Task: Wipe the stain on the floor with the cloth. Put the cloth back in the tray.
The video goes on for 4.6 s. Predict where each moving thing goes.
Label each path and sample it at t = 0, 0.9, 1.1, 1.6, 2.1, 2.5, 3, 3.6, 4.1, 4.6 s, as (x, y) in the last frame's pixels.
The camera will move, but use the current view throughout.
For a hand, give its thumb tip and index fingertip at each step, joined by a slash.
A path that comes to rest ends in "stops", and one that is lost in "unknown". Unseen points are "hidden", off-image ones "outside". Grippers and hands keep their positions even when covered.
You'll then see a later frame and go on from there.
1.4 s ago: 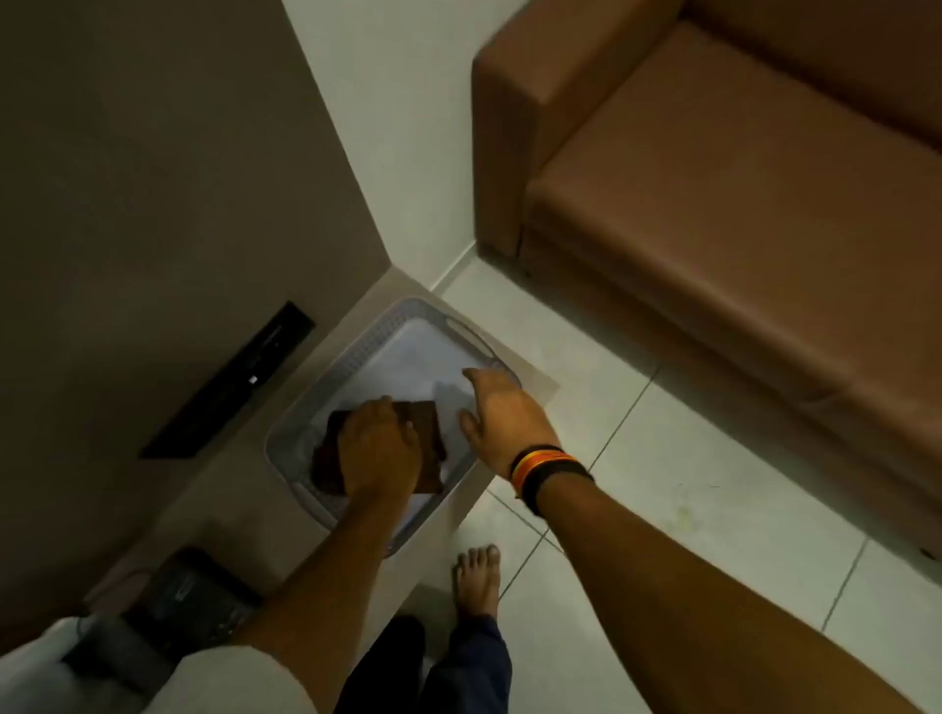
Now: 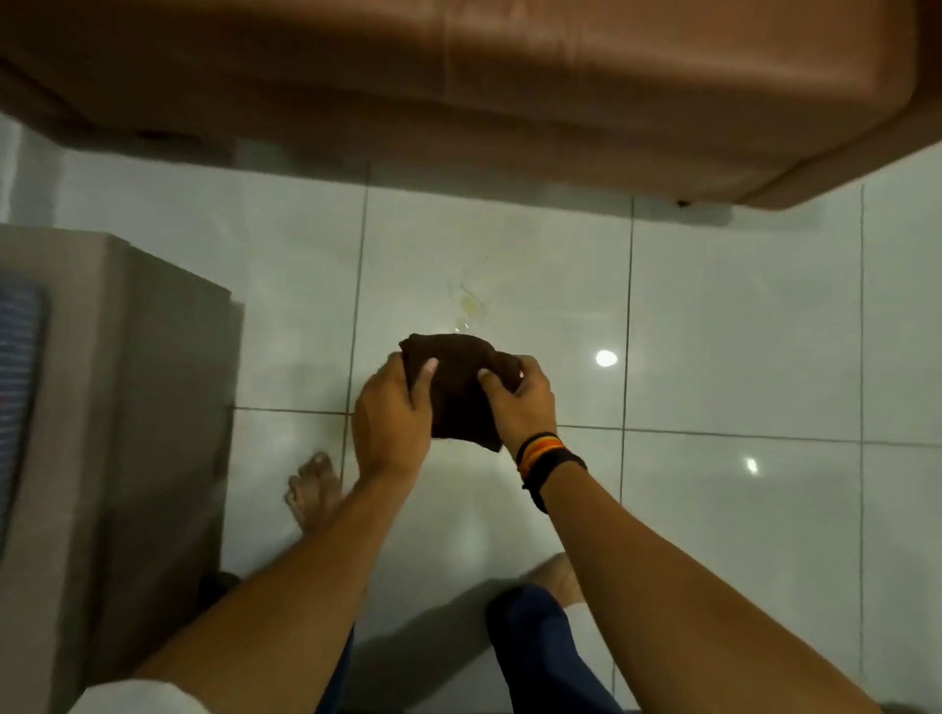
dark brown cloth: (459, 389) (471, 330) (502, 354) (492, 342) (463, 331) (463, 297) (493, 323) (455, 376) (455, 372) (230, 357)
left hand: (432, 360)/(417, 372) (426, 397)/(397, 317) (428, 393)/(395, 315) (425, 396)/(397, 316) (425, 395)/(398, 314) (423, 396)/(394, 317) (420, 400)/(396, 318) (418, 369)/(415, 355) (430, 355)/(423, 355) (124, 299)/(152, 302)
right hand: (484, 373)/(495, 365) (435, 339)/(457, 314) (472, 367)/(488, 340) (464, 359)/(472, 329) (440, 351)/(444, 321) (430, 309)/(447, 282) (461, 311)/(494, 306) (467, 370)/(497, 371) (462, 375)/(467, 366) (240, 321)/(259, 305)

